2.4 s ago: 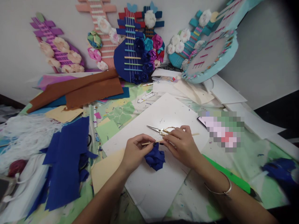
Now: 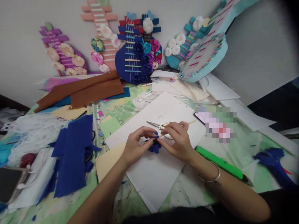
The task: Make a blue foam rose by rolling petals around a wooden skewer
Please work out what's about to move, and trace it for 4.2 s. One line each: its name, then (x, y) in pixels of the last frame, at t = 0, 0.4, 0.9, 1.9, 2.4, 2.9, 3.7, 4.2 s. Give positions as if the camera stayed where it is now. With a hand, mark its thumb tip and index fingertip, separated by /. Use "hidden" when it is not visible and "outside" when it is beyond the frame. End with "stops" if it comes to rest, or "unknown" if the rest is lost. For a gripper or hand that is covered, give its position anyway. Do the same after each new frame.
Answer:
blue foam rose: (155, 145) (155, 144) (152, 139) (154, 136) (154, 136) (154, 138) (153, 131) (155, 134)
left hand: (155, 139)/(155, 132) (153, 139)/(156, 133) (153, 140)/(156, 135) (153, 138)/(157, 135) (153, 138)/(156, 135) (153, 139)/(157, 134) (155, 143)/(161, 141) (153, 138)/(157, 135)

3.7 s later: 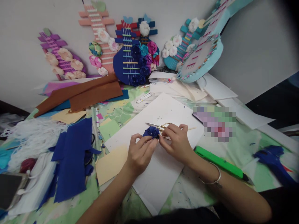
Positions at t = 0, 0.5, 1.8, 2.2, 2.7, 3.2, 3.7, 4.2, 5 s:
left hand: (154, 145)/(159, 142) (152, 140)/(155, 137) (152, 141)/(154, 137) (151, 141)/(153, 139) (150, 142)/(152, 138) (150, 142)/(152, 138) stops

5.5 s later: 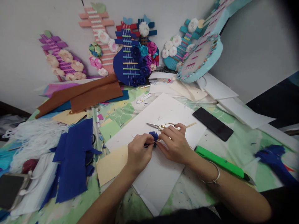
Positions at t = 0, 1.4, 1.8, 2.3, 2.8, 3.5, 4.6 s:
blue foam rose: (154, 137) (154, 137) (153, 137) (153, 136) (152, 135) (148, 142) (158, 152)
wooden skewer: (173, 133) (173, 133) (173, 133) (173, 133) (174, 131) (172, 130) (166, 137)
left hand: (151, 142)/(154, 141) (151, 143)/(153, 141) (151, 143)/(154, 141) (151, 141)/(153, 138) (152, 143)/(153, 128) (149, 134)/(146, 130) (160, 146)/(160, 140)
right hand: (159, 140)/(161, 140) (159, 140)/(161, 141) (160, 140)/(161, 141) (160, 139)/(162, 139) (161, 137)/(163, 136) (162, 133)/(162, 134) (160, 141)/(162, 143)

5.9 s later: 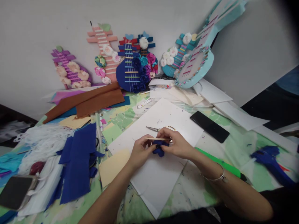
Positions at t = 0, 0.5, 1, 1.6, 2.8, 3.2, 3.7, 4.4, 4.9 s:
blue foam rose: (159, 147) (157, 148) (158, 147) (153, 148) (154, 150) (155, 151) (155, 150) (154, 151) (156, 159)
wooden skewer: (164, 139) (163, 136) (162, 136) (163, 139) (171, 136) (170, 136) (171, 135) (176, 133) (172, 133)
left hand: (158, 144)/(158, 143) (155, 142)/(156, 141) (157, 146)/(154, 137) (154, 141)/(154, 138) (154, 140)/(155, 139) (154, 142)/(153, 139) (152, 144)/(154, 141) (152, 146)/(153, 141) (153, 151)/(154, 143)
right hand: (163, 147)/(159, 140) (162, 142)/(160, 141) (163, 141)/(160, 140) (161, 139)/(156, 138) (158, 139)/(162, 139) (158, 140)/(162, 140) (157, 140)/(162, 140) (157, 143)/(161, 143) (157, 146)/(159, 148)

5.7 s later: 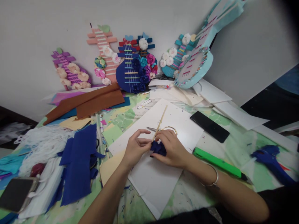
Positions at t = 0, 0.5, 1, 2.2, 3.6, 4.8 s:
wooden skewer: (160, 123) (160, 121) (161, 121) (178, 127) (182, 129) (181, 131)
right hand: (154, 152)/(156, 143) (160, 147)/(157, 142) (161, 149)/(157, 142) (159, 141)/(160, 141) (160, 139)/(159, 138) (161, 139)/(160, 136)

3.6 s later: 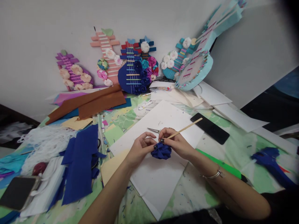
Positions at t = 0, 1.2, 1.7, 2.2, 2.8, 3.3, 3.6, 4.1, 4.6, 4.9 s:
blue foam rose: (162, 151) (159, 148) (159, 148) (153, 148) (148, 145) (148, 148) stops
wooden skewer: (183, 129) (182, 132) (183, 133) (179, 134) (171, 131) (173, 134) (173, 134) (174, 136) stops
left hand: (158, 145)/(155, 138) (156, 143)/(152, 136) (155, 144)/(153, 137) (149, 143)/(148, 136) (143, 140)/(142, 133) (143, 143)/(142, 135) (143, 142)/(142, 135) (143, 142)/(142, 135) stops
right hand: (161, 139)/(160, 139) (162, 140)/(161, 137) (163, 142)/(160, 137) (157, 141)/(155, 135) (151, 138)/(149, 133) (151, 142)/(150, 134) stops

